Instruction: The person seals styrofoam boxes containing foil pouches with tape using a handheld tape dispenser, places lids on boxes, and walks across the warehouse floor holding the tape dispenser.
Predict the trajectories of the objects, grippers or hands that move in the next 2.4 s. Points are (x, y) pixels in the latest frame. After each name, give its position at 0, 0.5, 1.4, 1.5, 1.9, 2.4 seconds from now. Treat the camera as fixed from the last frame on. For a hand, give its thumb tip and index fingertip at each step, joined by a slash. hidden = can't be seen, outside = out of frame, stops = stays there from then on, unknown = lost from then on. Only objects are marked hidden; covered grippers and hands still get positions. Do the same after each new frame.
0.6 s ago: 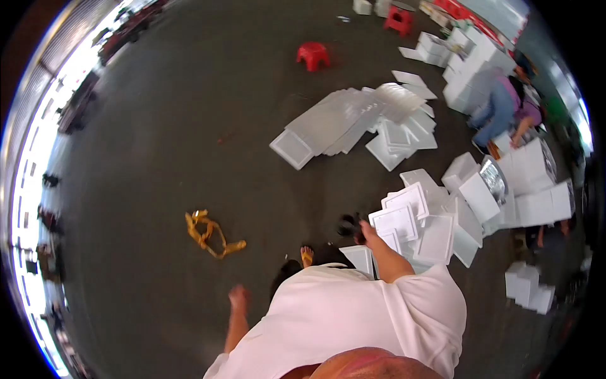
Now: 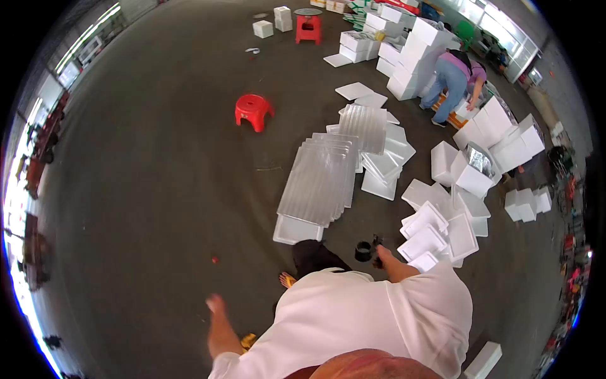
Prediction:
black handheld tape dispenser: (370, 251) (299, 153) (316, 77) (321, 67) (348, 32) (358, 33)
left hand: (207, 286)/(212, 290) (185, 170)/(184, 174) (265, 30)/(266, 32) (275, 28)/(275, 30) (280, 41)/(279, 42) (334, 13)/(333, 13)
right hand: (376, 245)/(375, 251) (306, 153)/(303, 158) (319, 77)/(314, 80) (325, 66)/(319, 69) (349, 33)/(346, 34) (355, 32)/(354, 33)

